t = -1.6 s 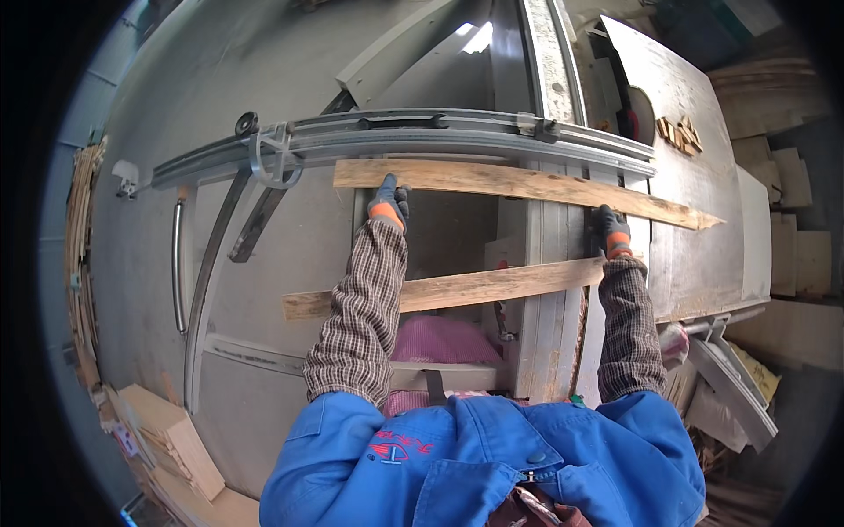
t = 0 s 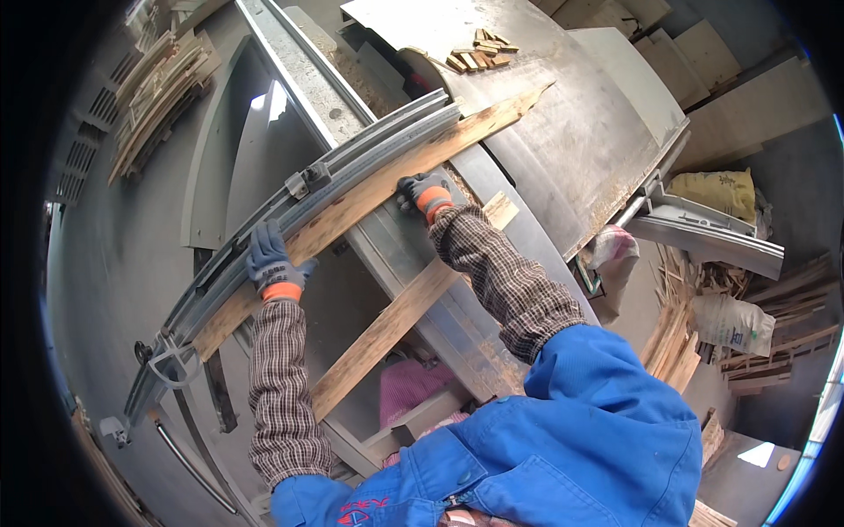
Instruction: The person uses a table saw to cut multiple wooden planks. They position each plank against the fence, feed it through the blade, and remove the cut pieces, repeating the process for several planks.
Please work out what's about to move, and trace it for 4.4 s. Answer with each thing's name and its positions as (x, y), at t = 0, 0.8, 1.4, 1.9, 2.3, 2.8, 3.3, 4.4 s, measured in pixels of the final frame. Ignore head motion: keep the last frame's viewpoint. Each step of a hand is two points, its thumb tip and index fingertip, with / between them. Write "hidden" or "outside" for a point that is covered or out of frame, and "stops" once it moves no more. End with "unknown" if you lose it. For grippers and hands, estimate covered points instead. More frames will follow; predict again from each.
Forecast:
long wooden plank with dark stains: (336, 219) (337, 214) (336, 215) (343, 215) (394, 278) (428, 265) stops
pointed wooden offcut: hidden hidden (508, 101) (489, 91) (515, 127) (486, 128) (483, 121) (517, 119)
metal sliding saw table with fence: (396, 257) (390, 251) (395, 250) (404, 237) (412, 220) (412, 220) (428, 225) (433, 227)
left hand: (308, 266)/(269, 219) (307, 258)/(270, 211) (304, 259)/(272, 210) (291, 257)/(293, 226) (335, 327)/(348, 300) (416, 202)/(396, 153) (451, 161)/(429, 111) (443, 165)/(440, 135)
right hand: (400, 179)/(397, 191) (397, 174)/(397, 182) (426, 175)/(425, 179) (481, 99)/(473, 85) (515, 135)/(498, 118) (510, 124)/(490, 109) (505, 126)/(486, 103) (519, 129)/(521, 116)

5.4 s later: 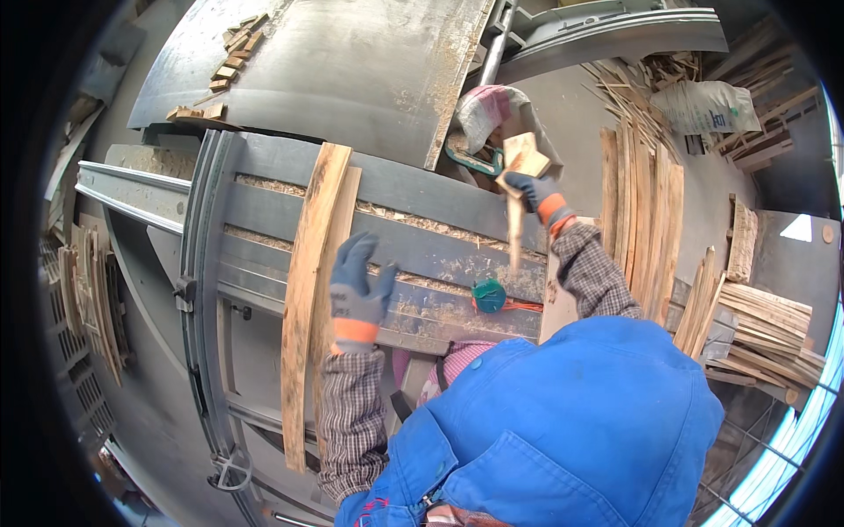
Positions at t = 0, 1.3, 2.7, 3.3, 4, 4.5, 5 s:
long wooden plank with dark stains: (301, 290) (312, 339) (333, 394) (332, 402) (343, 349) (346, 320) (348, 323)
square-ended wooden plank: (324, 296) (335, 324) hidden hidden hidden (366, 317) (366, 317)
green tape measure with orange strap: (489, 296) (489, 296) (372, 381) (353, 400) (345, 321) (393, 149) (399, 147)
metal sliding saw table with fence: (316, 263) (329, 292) (310, 301) stops
left hand: (390, 267)/(373, 242) (330, 379)/(300, 373) (343, 380)/(320, 374) (345, 457)/(344, 453) (334, 472)/(333, 467) (336, 482)/(335, 479) (332, 481)/(331, 479)
right hand: (506, 175)/(507, 177) (448, 176)/(440, 164) (353, 340)/(346, 342) (369, 382)/(355, 376) (342, 329)/(341, 320) (387, 161)/(383, 147) (387, 160)/(382, 148)

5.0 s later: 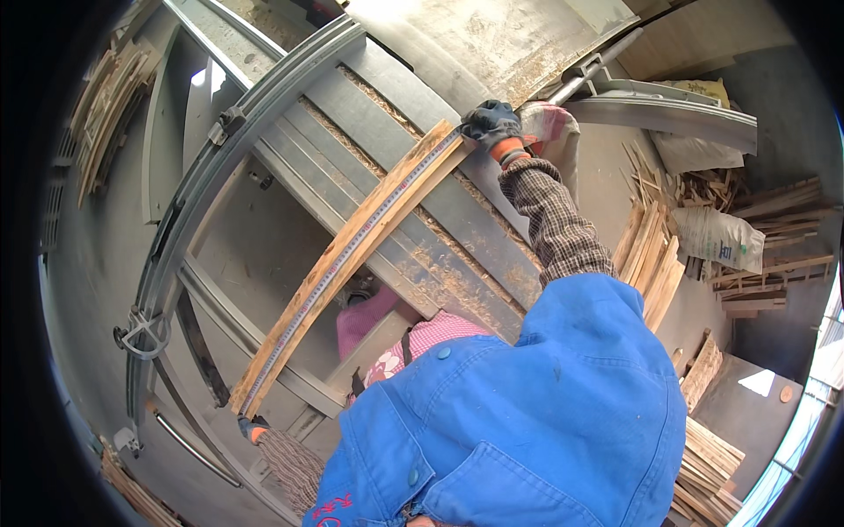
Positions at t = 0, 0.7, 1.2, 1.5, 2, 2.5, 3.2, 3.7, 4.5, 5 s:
long wooden plank with dark stains: (336, 257) (336, 257) (336, 257) (336, 257) (336, 257) (336, 257) (343, 257) (353, 257) (328, 174) (289, 167)
square-ended wooden plank: (353, 263) (353, 263) (353, 263) (353, 263) (353, 263) (353, 263) (355, 262) (364, 261) (346, 175) (301, 172)
green tape measure with orange strap: (477, 126) (473, 120) (470, 115) (470, 123) (451, 134) (411, 243) (362, 344) (468, 261) (480, 258) (480, 258)
left hand: (238, 410)/(238, 408) (253, 410)/(243, 409) (251, 410)/(243, 409) (249, 403)/(249, 400) (250, 403)/(250, 401) (237, 417)/(240, 412) (280, 333)/(262, 321) (338, 306)/(308, 272) (299, 217)/(286, 181) (259, 205)/(241, 171)
right hand: (464, 130)/(465, 119) (459, 124)/(460, 113) (457, 119)/(459, 109) (469, 117)/(474, 109) (484, 101)/(482, 95) (408, 256)/(388, 243) (375, 361)/(359, 348) (464, 265)/(461, 252) (388, 123)/(393, 136) (320, 122)/(322, 128)

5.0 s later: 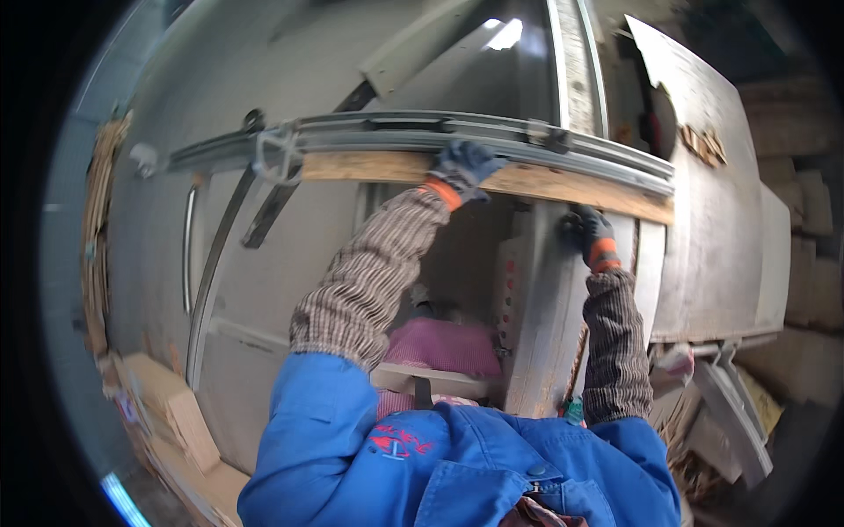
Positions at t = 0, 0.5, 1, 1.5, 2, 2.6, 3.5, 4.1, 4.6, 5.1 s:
long wooden plank with dark stains: (501, 177) (495, 176) (493, 174) (499, 163) (498, 160) (504, 157) (520, 166) (494, 165) (490, 207) (479, 262)
square-ended wooden plank: (501, 188) (489, 187) (485, 184) (490, 172) hidden hidden hidden hidden hidden hidden
metal sliding saw table with fence: (554, 257) (554, 257) (560, 270) (557, 266) (559, 266) (563, 271) (564, 273) (557, 276) (560, 290) (560, 290)
left hand: (486, 199)/(505, 161) (477, 190)/(500, 142) (484, 190)/(495, 134) (482, 187)/(494, 129) (484, 184)/(498, 127) (489, 183)/(505, 131) (502, 171)/(518, 130) (490, 156)/(504, 130) (471, 216)/(489, 190) (442, 279)/(466, 248)
right hand: (586, 207)/(580, 209) (664, 218)/(664, 223) (656, 215)/(654, 221) (622, 193)/(616, 202) (628, 191)/(618, 200) (634, 194)/(621, 207) (649, 201)/(642, 210) (633, 195)/(628, 211) (625, 239)/(615, 248) (559, 417)/(592, 393)

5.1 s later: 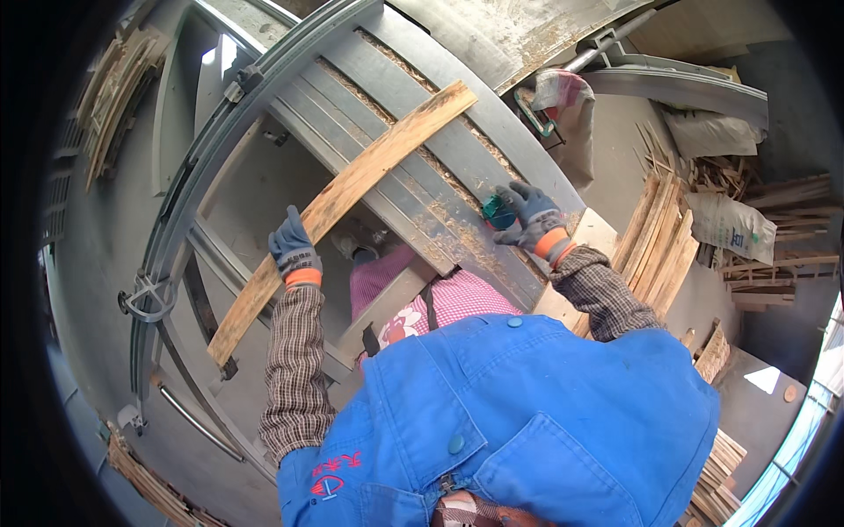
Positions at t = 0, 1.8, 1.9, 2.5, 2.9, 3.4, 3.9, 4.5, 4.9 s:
long wooden plank with dark stains: (332, 202) (337, 209) (338, 209) (337, 211) (341, 219) stops
green tape measure with orange strap: (498, 211) (354, 213) (354, 213) (485, 110) (505, 96) (507, 102) (508, 101) (424, 185) (335, 239)
left hand: (310, 243)/(290, 207) (224, 355)/(228, 355) (224, 352)/(228, 352) (214, 363)/(219, 361) (214, 365)/(219, 365) (212, 364)/(216, 363) (209, 361)/(212, 360) (227, 360)/(229, 360) (221, 367)/(225, 362)
right hand: (499, 233)/(502, 188) (345, 212)/(352, 202) (344, 212)/(351, 202) (471, 119)/(476, 111) (493, 103)/(497, 92) (495, 104)/(500, 93) (499, 102)/(501, 93) (419, 197)/(412, 186) (341, 243)/(333, 232)

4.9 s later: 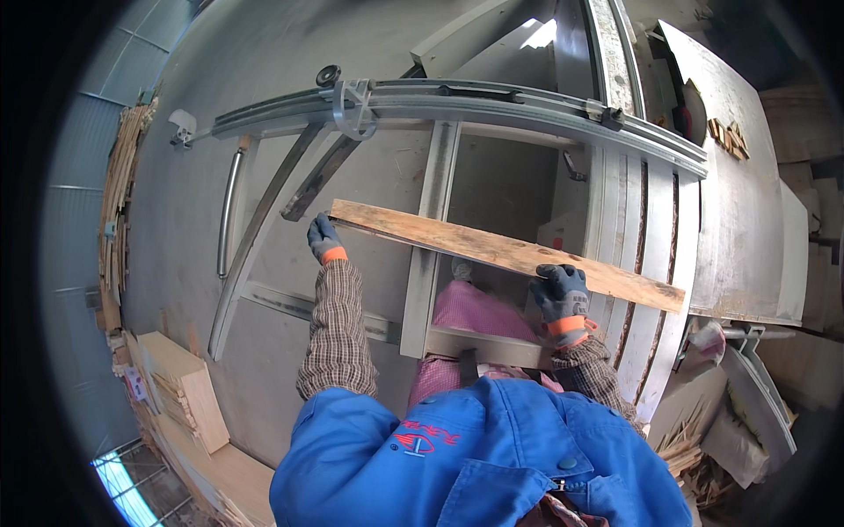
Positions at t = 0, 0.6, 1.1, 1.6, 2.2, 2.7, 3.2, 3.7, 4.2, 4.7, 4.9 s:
long wooden plank with dark stains: (514, 254) (514, 254) (514, 254) (521, 275) (510, 274) (497, 265) stops
green tape measure with orange strap: (550, 285) (542, 301) (614, 367) (586, 361) stops
metal flip stop with black knob: (347, 101) (347, 101) (347, 101) (355, 93) (350, 92) (361, 94) (371, 94) (370, 95) (365, 96) (352, 93) (368, 97)
left hand: (318, 213)/(323, 213) (304, 201)/(311, 198) (356, 147)/(355, 141) (373, 151)/(375, 137) (368, 151)/(372, 137) (351, 91)/(360, 73) (365, 74)/(359, 69) (366, 71)/(363, 69) (356, 84)/(366, 69) (346, 88)/(362, 66) (360, 72)/(349, 68)
right hand: (536, 285)/(542, 273) (536, 308)/(541, 295) (614, 366)/(621, 360) (561, 322)/(572, 303) (523, 291)/(529, 282) (487, 256)/(488, 244) (474, 263)/(476, 253) (482, 267)/(484, 253) (479, 263)/(480, 247) (476, 260)/(476, 247) (470, 249)/(468, 236)

